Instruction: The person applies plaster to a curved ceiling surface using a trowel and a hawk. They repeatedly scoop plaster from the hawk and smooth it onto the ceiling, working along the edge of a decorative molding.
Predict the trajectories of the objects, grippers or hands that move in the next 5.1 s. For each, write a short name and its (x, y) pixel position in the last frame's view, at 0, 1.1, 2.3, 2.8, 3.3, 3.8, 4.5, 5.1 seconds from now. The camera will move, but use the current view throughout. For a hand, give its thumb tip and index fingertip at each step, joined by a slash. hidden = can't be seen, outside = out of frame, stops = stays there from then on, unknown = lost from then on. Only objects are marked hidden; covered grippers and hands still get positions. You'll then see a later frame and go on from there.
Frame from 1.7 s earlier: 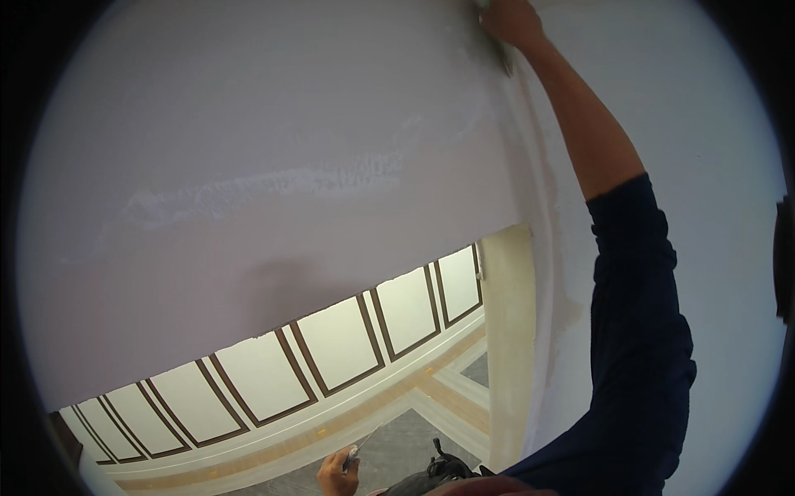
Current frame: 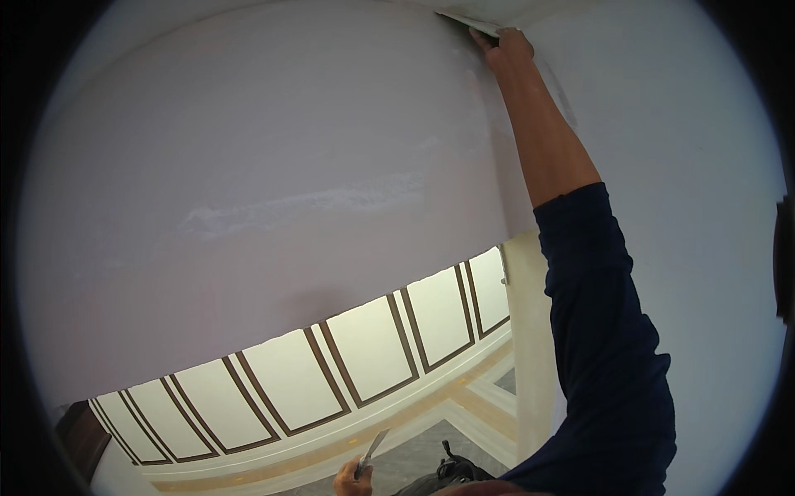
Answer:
green plastic plaster scraper: (477, 25) (555, 27) (495, 5) (461, 28) (473, 48) (476, 9) (412, 22) (448, 407)
metal putty knife: (369, 454) hidden (385, 452) (382, 457) (382, 455) (386, 455) (381, 445) (326, 495)
right hand: (502, 25)/(505, 23) (566, 28)/(567, 28) (504, 19)/(503, 1) (494, 45)/(472, 29) (446, 6)/(457, 7) (482, 23)/(488, 20) (428, 23)/(434, 20) (473, 422)/(472, 411)

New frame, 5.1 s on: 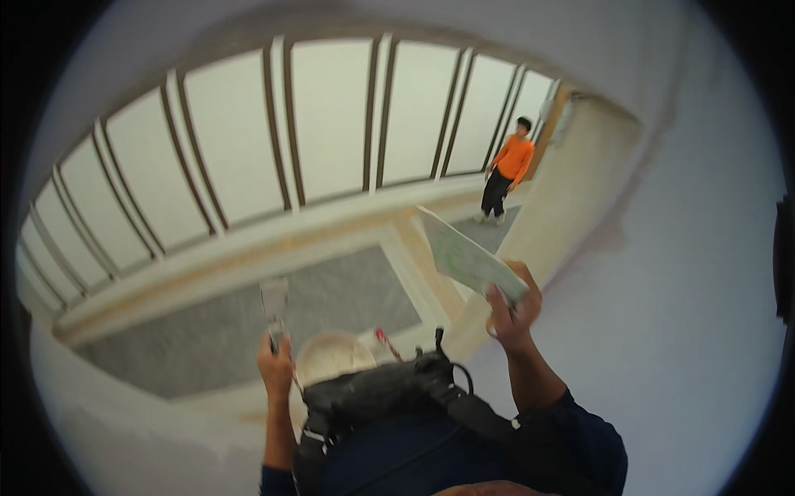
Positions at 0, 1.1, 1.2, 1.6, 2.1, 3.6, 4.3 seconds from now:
green plastic plaster scraper: (468, 257) (313, 374) (313, 383) (333, 390) (334, 367) hidden hidden
metal putty knife: (275, 317) (278, 408) (278, 408) (272, 391) (270, 388) (126, 272) (172, 272)
left hand: (285, 341)/(283, 342) (297, 413)/(298, 415) (296, 410)/(297, 412) (291, 400)/(292, 402) (289, 403)/(289, 403) (145, 262)/(145, 258) (195, 263)/(195, 258)
right hand: (489, 284)/(491, 271) (327, 368)/(326, 363) (325, 377)/(325, 375) (327, 384)/(325, 377) (326, 353)/(326, 356) unknown

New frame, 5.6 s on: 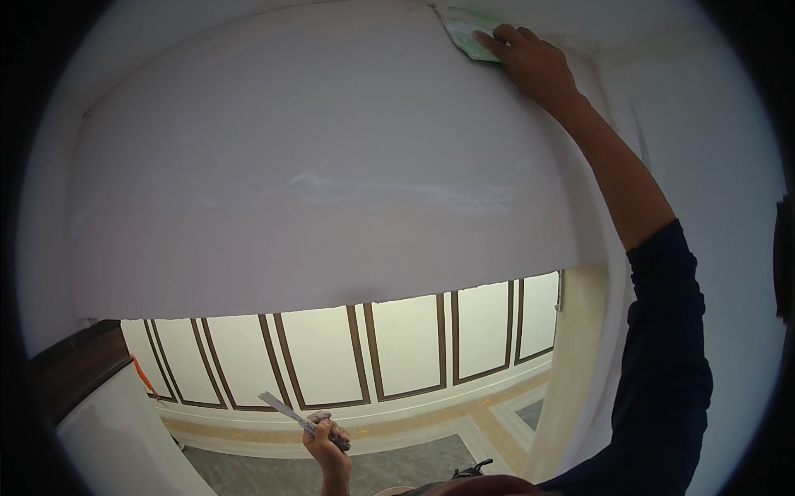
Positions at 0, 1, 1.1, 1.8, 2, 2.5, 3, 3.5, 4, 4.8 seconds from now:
green plastic plaster scraper: (473, 36) (464, 25) (463, 23) (554, 79) (571, 94) (519, 71) (533, 74) (546, 76) (531, 36) (549, 29)
metal putty knife: (302, 422) (293, 426) (285, 431) (289, 420) (297, 421) (296, 421) (300, 419) (306, 421) (310, 430) (307, 429)
left hand: (326, 420)/(325, 415) (316, 426)/(315, 422) (307, 431)/(307, 427) (312, 423)/(312, 419) (318, 423)/(319, 419) (316, 425)/(317, 420) (320, 422)/(321, 418) (327, 423)/(328, 420) (328, 430)/(327, 426) (327, 430)/(327, 426)
right hand: (512, 55)/(479, 37) (361, 16)/(367, 19) (519, 43)/(517, 41) (461, 28)/(464, 29) (565, 44)/(568, 45) (551, 34)/(554, 36) (459, 27)/(463, 26) (533, 29)/(537, 31) (548, 56)/(533, 31) (560, 41)/(560, 32)

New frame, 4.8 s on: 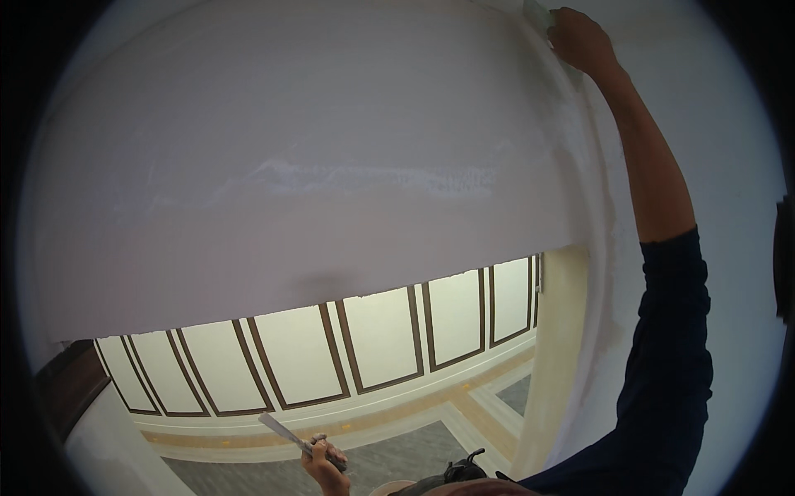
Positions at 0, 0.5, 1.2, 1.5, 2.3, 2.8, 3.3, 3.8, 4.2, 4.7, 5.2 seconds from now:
green plastic plaster scraper: (538, 16) (511, 26) (467, 45) (516, 21) (505, 66) outside (445, 64) (355, 30) (400, 15) (354, 20) (464, 59)
metal putty knife: (301, 443) (294, 443) (298, 448) (303, 453) (300, 449) (290, 443) (300, 444) (280, 441) (316, 452) (324, 457) (321, 468)
left hand: (320, 441)/(320, 437) (313, 443)/(313, 439) (317, 446)/(317, 442) (321, 450)/(321, 446) (317, 448)/(318, 444) (308, 442)/(308, 437) (319, 444)/(318, 440) (297, 440)/(298, 436) (338, 452)/(338, 449) (344, 455)/(343, 452) (340, 464)/(338, 460)
right hand: (550, 29)/(550, 19) (341, 10)/(348, 8) outside (535, 35)/(513, 9) (466, 7)/(471, 8) (347, 2)/(351, 5) (404, 2)/(410, 4) (413, 30)/(415, 22) (443, 33)/(412, 11) (405, 27)/(372, 12) outside

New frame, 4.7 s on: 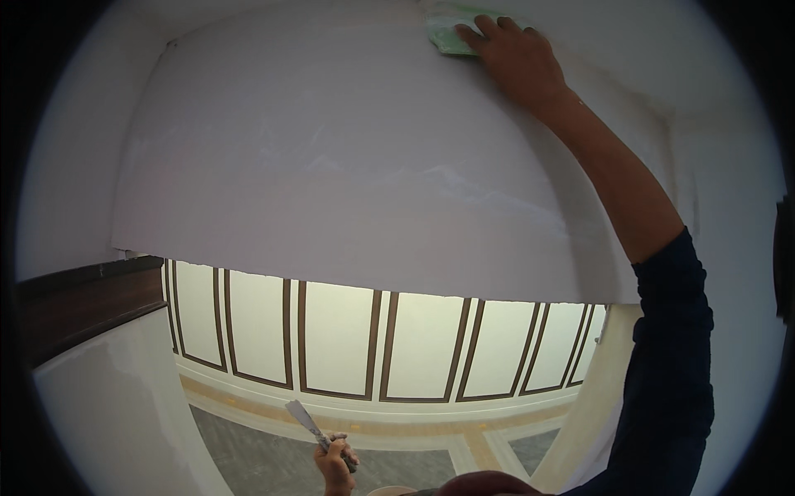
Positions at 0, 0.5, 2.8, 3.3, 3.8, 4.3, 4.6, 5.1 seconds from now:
green plastic plaster scraper: (453, 33) (550, 88) (557, 57) (574, 77) (589, 98) (601, 117) (583, 99) (531, 56)
metal putty knife: (319, 435) (312, 444) (297, 456) (291, 454) (280, 452) (290, 446) (288, 446) (295, 453)
left hand: (340, 440)/(339, 437) (332, 447)/(332, 443) (316, 457)/(315, 453) (310, 455)/(308, 451) (290, 453)/(295, 451) (306, 449)/(305, 445) (305, 449)/(304, 444) (312, 455)/(312, 450)
right hand: (499, 48)/(469, 28) (512, 18)/(515, 21) (585, 77)/(577, 62) (439, 8)/(445, 11) (516, 28)/(518, 34) (599, 67)/(604, 72) (471, 14)/(474, 19) (555, 38)/(564, 33)

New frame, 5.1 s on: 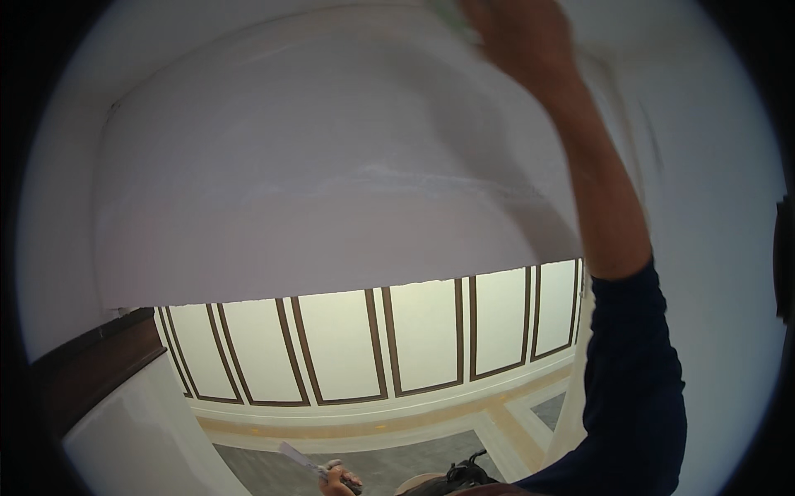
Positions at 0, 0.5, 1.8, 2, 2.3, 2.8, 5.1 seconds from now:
green plastic plaster scraper: (453, 20) (561, 56) (319, 34) (441, 0) (344, 2) (183, 58) (310, 12)
metal putty knife: (317, 467) (320, 466) (325, 477) (325, 481) (317, 483) (311, 491) hidden
left hand: (333, 466)/(333, 461) (339, 464)/(337, 462) (344, 476)/(342, 473) (345, 479)/(342, 476) (335, 480)/(332, 477) (326, 487)/(323, 483) unknown
right hand: outside (558, 35)/(569, 34) (362, 30)/(344, 21) outside (305, 6)/(311, 8) (238, 44)/(245, 41) (275, 1)/outside

